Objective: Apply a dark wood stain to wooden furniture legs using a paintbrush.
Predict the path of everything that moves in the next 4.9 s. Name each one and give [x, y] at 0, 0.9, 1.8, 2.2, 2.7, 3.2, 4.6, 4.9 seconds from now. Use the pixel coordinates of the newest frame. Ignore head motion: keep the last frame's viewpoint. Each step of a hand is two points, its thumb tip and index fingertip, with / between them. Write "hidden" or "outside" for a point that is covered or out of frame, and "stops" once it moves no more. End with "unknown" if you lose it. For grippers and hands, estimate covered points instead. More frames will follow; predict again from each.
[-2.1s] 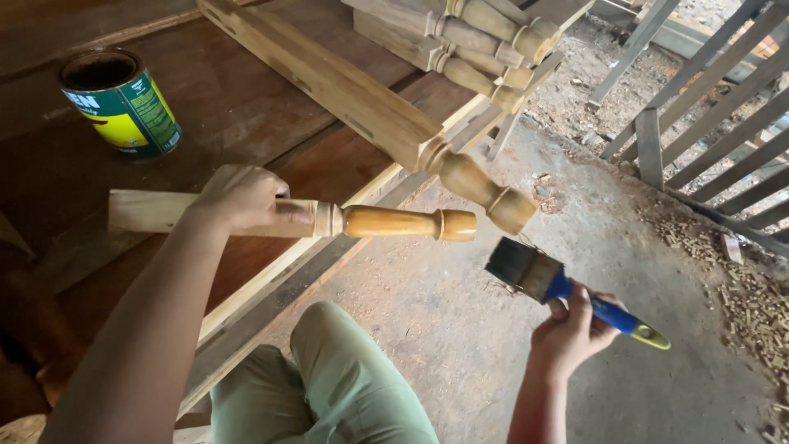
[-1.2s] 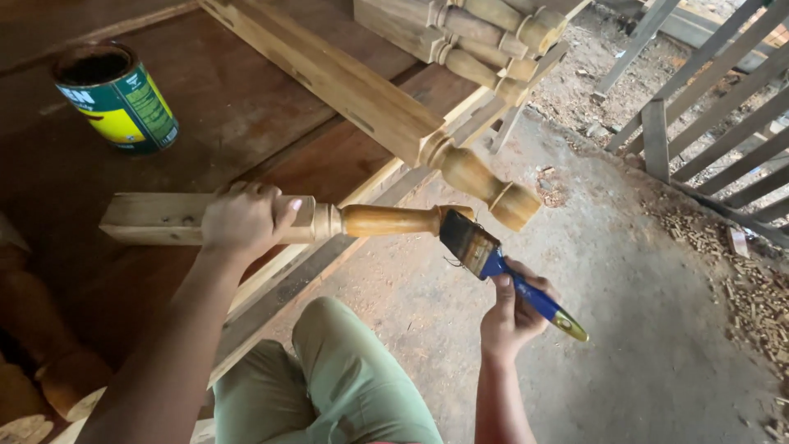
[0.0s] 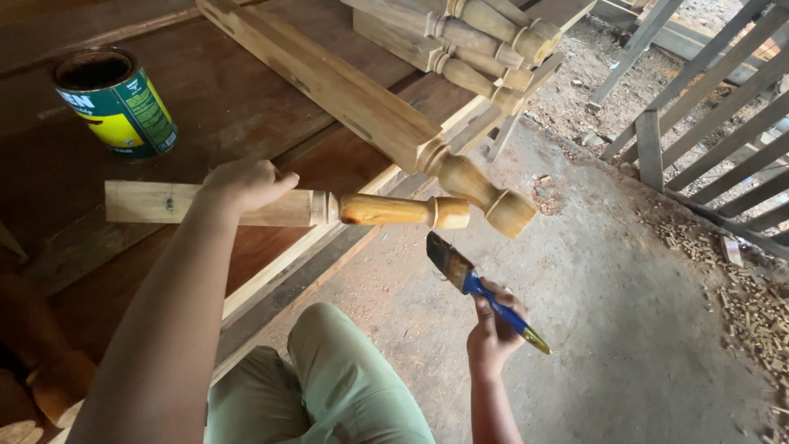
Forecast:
short turned wooden leg: [288, 207] [287, 212] [285, 222] [290, 222] [291, 225] [292, 225] [281, 238] [281, 239]
blue-handled paintbrush: [481, 290] [545, 274] [493, 262] [463, 261] [440, 259] [462, 253] [472, 286] [467, 265]
left hand: [296, 178]/[264, 206] [287, 182]/[268, 202] [286, 202]/[275, 205] [283, 204]/[273, 204] [282, 205]/[271, 206] [280, 205]/[270, 209] [293, 232]/[262, 228] [292, 233]/[262, 227]
right hand: [481, 297]/[500, 299] [551, 280]/[566, 283] [482, 259]/[496, 256] [458, 264]/[471, 258] [433, 267]/[450, 261] [458, 257]/[477, 250] [466, 288]/[486, 292] [458, 264]/[477, 266]

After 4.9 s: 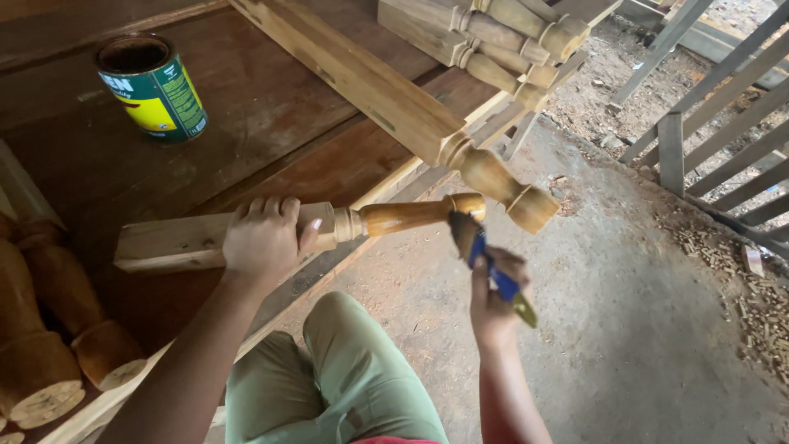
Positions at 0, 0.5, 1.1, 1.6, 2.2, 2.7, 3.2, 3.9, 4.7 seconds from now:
short turned wooden leg: [304, 228] [303, 229] [304, 229] [303, 228] [306, 227] [301, 223] [299, 211] stops
blue-handled paintbrush: [486, 263] [481, 276] [474, 283] [490, 273] [418, 274] [489, 278] [490, 276] [448, 293] [445, 271]
left hand: [316, 223]/[288, 216] [317, 222]/[287, 216] [318, 223]/[287, 215] [316, 221]/[286, 215] [318, 221]/[288, 214] [313, 200]/[286, 213] [305, 178]/[272, 206] [302, 175]/[279, 195] [290, 192]/[275, 197]
right hand: [476, 261]/[495, 264] [475, 270]/[492, 274] [478, 283]/[489, 281] [495, 277]/[511, 279] [410, 287]/[414, 285] [483, 284]/[498, 290] [482, 282]/[500, 291] [445, 295]/[464, 309] [440, 279]/[445, 285]

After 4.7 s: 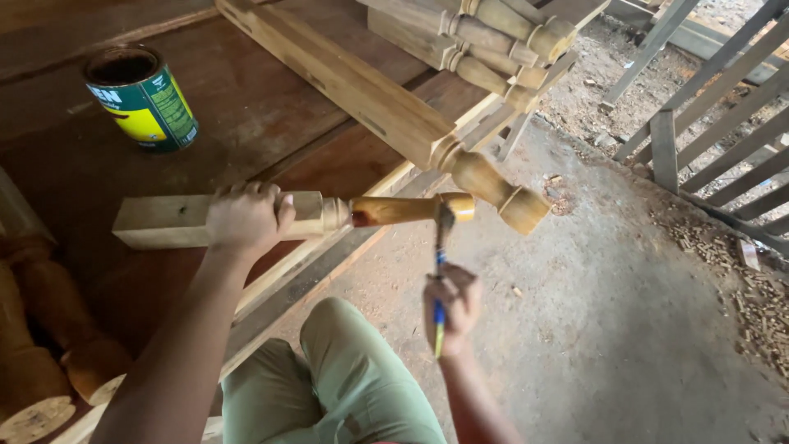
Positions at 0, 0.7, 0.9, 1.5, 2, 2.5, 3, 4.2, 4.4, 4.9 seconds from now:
blue-handled paintbrush: [440, 271] [442, 277] [461, 268] [421, 269] [466, 254] [470, 254] [473, 273] [472, 273] [492, 266] [504, 288]
left hand: [285, 198]/[269, 204] [283, 211]/[263, 220] [286, 205]/[266, 212] [287, 179]/[262, 208] [284, 175]/[259, 213] [284, 176]/[262, 210] [283, 174]/[260, 207] [284, 179]/[265, 207] [284, 179]/[266, 204] [286, 177]/[263, 211]
right hand: [435, 279]/[440, 285] [436, 280]/[442, 289] [452, 273]/[457, 282] [416, 273]/[420, 279] [466, 259]/[473, 265] [465, 260]/[475, 264] [462, 275]/[469, 281] [482, 277]/[491, 281] [503, 270]/[505, 273] [514, 297]/[521, 300]

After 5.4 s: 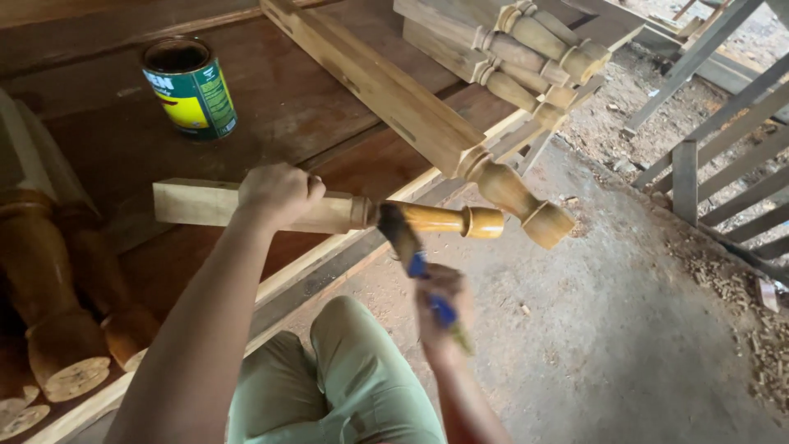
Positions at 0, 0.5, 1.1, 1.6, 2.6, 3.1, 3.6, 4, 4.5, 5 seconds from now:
short turned wooden leg: [328, 212] [337, 223] [346, 224] [348, 223] [341, 222] [337, 235] [337, 240] [337, 240] [335, 237] [338, 231]
blue-handled paintbrush: [422, 274] [457, 264] [461, 235] [442, 202] [429, 259] [430, 232] [439, 275] [445, 236] [443, 298] [446, 241]
left hand: [316, 180]/[297, 202] [322, 200]/[307, 204] [336, 206]/[319, 201] [330, 253]/[303, 204] [326, 251]/[300, 205] [316, 252]/[305, 215] [314, 270]/[305, 218] [308, 270]/[308, 217] [318, 264]/[307, 213] [323, 259]/[296, 215]
right hand: [418, 287]/[428, 288] [450, 266]/[472, 262] [468, 233]/[489, 225] [451, 191]/[471, 182] [424, 262]/[442, 257] [434, 231]/[449, 228] [434, 275]/[439, 269] [448, 239]/[465, 234] [436, 295]/[451, 290] [438, 247]/[456, 238]

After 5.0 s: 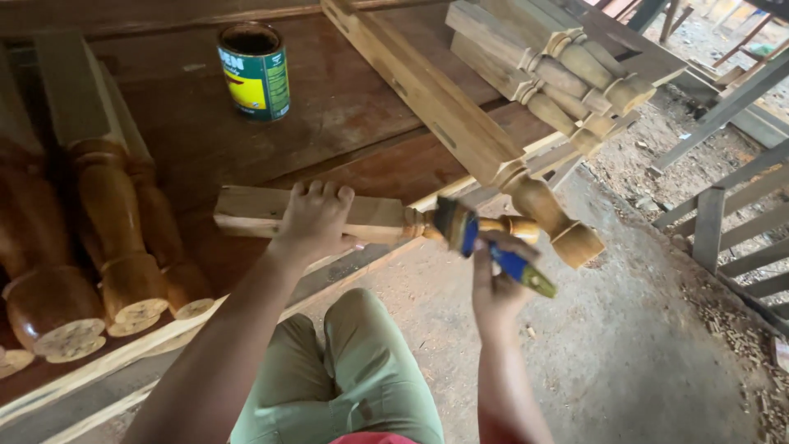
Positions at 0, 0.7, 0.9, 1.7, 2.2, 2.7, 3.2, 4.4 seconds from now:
short turned wooden leg: [376, 221] [375, 226] [374, 231] [375, 226] [384, 186] [377, 174] stops
blue-handled paintbrush: [485, 243] [472, 262] [494, 239] [589, 291] [541, 281] [497, 220] [454, 213] [466, 219]
left hand: [358, 246]/[339, 200] [361, 247]/[348, 201] [347, 231]/[348, 207] [352, 239]/[347, 204] [360, 210]/[350, 169] [354, 205]/[344, 165] [348, 209]/[341, 157] [351, 210]/[347, 162]
right hand: [476, 247]/[495, 241] [469, 262]/[477, 258] [486, 236]/[503, 234] [599, 301]/[635, 321] [552, 288]/[580, 303] [499, 225]/[521, 229] [451, 221]/[471, 217] [464, 224]/[484, 217]

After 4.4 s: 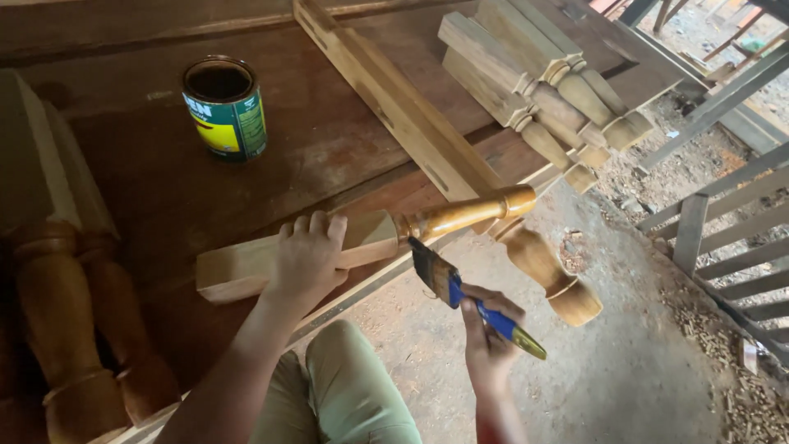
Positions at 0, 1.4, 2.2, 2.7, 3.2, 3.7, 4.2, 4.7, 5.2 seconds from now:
short turned wooden leg: [370, 237] [371, 224] [373, 232] [371, 229] [373, 233] [378, 216] [386, 227] stops
blue-handled paintbrush: [469, 298] [479, 219] [484, 196] [468, 259] [498, 198] [480, 233] [499, 204] [502, 261] [488, 230]
left hand: [341, 269]/[338, 220] [364, 253]/[339, 208] [347, 266]/[350, 223] [344, 269]/[346, 223] [363, 276]/[336, 215] [368, 251]/[345, 200] [359, 259]/[360, 211] [354, 256]/[360, 220] [354, 253]/[360, 224]
right hand: [466, 303]/[489, 300] [487, 216]/[503, 209] [485, 197]/[504, 190] [469, 261]/[485, 253] [494, 196]/[517, 190] [475, 237]/[493, 229] [489, 201]/[508, 195] [493, 255]/[510, 248] [487, 230]/[509, 226]

